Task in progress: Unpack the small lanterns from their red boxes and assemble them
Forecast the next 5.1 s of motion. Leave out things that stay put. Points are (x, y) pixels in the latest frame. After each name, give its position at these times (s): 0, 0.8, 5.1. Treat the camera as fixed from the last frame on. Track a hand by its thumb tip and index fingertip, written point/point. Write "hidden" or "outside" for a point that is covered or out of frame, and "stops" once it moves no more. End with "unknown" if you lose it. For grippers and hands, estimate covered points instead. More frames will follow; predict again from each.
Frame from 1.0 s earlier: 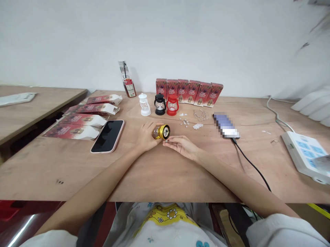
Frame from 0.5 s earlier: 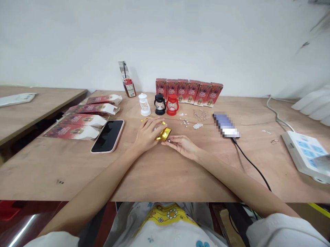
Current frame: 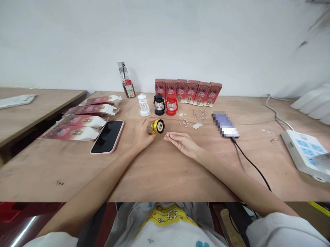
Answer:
gold mini lantern: (156, 127) (139, 110) (140, 108)
red lantern box: (213, 95) (213, 95) (163, 133)
left hand: (156, 131)/(158, 121) (149, 117)/(156, 116) (161, 134)/(155, 125)

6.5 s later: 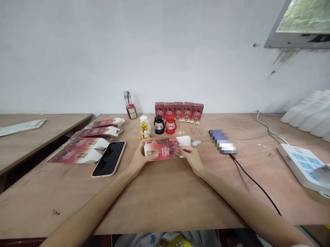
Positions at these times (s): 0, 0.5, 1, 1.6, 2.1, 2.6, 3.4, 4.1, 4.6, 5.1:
red lantern box: (163, 149) (160, 143) (129, 124) (144, 131) (164, 166) (171, 153) (178, 143) (177, 143) (181, 135) (176, 139)
red mini lantern: hidden (180, 145) (179, 139) (172, 142) (172, 137) stops
left hand: (158, 154)/(152, 140) (156, 152)/(146, 137) (120, 130)/(128, 130) (138, 135)/(150, 136) (154, 156)/(160, 153) (157, 156)/(157, 154) (159, 162)/(160, 160) (162, 166)/(159, 169) (164, 172)/(168, 170) (156, 161)/(160, 158)
right hand: (178, 150)/(176, 152) (184, 143)/(183, 144) (190, 129)/(191, 132) (170, 142)/(172, 133) unknown

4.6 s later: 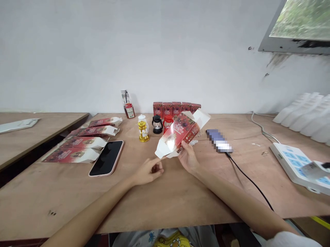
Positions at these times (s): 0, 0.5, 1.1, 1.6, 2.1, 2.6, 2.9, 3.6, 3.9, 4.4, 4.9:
red lantern box: (179, 134) (174, 138) (154, 162) (74, 143) (77, 140) (72, 137) stops
red mini lantern: (171, 136) (171, 136) (171, 136) (171, 136) (168, 140) (163, 143) stops
thin wire lantern handle: hidden hidden hidden hidden hidden hidden hidden (165, 148) (167, 147) (171, 145) (180, 141)
left hand: (162, 171)/(166, 169) (155, 161)/(159, 157) (147, 171)/(162, 166) (77, 139)/(83, 130) (90, 137)/(95, 126) (168, 151)/(165, 136) (168, 151)/(161, 135) (165, 153)/(164, 141) (162, 152)/(162, 141) (166, 154)/(162, 141) (166, 149)/(160, 140)
right hand: (182, 141)/(179, 140) (177, 142)/(176, 140) (167, 154)/(160, 163) (164, 160)/(161, 163) (172, 148)/(177, 135) (166, 154)/(166, 138) (168, 154)/(165, 150) (168, 154)/(168, 154) (171, 152)/(169, 151) (176, 149)/(175, 152) (183, 143)/(181, 145)

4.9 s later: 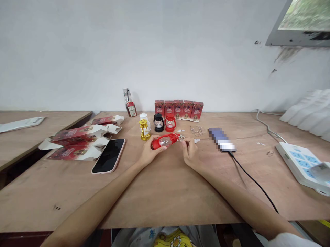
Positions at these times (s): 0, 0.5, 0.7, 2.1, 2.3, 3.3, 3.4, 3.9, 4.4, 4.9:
red mini lantern: (164, 142) (166, 144) (165, 145) (165, 142) (162, 141) (162, 142) (161, 141) (161, 145) (163, 149) (165, 150)
thin wire lantern handle: (181, 139) (180, 145) (178, 145) hidden (199, 128) (196, 126) hidden hidden hidden hidden
small white battery cover: hidden hidden hidden hidden hidden hidden hidden (161, 146) (168, 152) (167, 149)
left hand: (167, 147)/(162, 138) (165, 144)/(160, 145) (166, 146)/(160, 145) (166, 143)/(159, 144) (163, 141)/(157, 142) (162, 143)/(156, 141) (164, 145)/(155, 140) (161, 148)/(162, 138) (162, 150)/(168, 145) (166, 152)/(166, 143)
right hand: (184, 142)/(182, 144) (183, 137)/(178, 138) (179, 140)/(177, 135) unknown

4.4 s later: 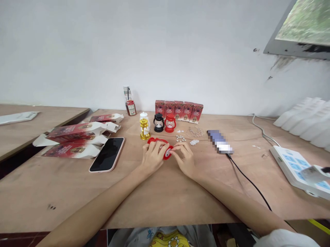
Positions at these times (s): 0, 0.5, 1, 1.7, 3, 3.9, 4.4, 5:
red mini lantern: (163, 149) (169, 149) (171, 150) (173, 151) (175, 151) (180, 148) (174, 148) (172, 142)
silver button batteries: hidden hidden hidden hidden hidden hidden (167, 149) (169, 158)

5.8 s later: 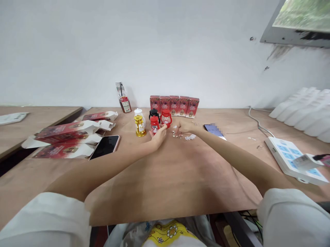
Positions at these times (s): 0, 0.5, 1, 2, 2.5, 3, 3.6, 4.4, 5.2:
red lantern box: (192, 108) (192, 108) (193, 104) (193, 106) (165, 154) (165, 148) (181, 138) (184, 134) (185, 136)
right hand: (177, 135)/(176, 135) (177, 134)/(176, 134) (183, 117)/(181, 117) (188, 106)/(197, 96) (163, 160)/(171, 130) (166, 160)/(175, 143) (194, 139)/(196, 131) (196, 133)/(187, 133) (194, 134)/(183, 134)

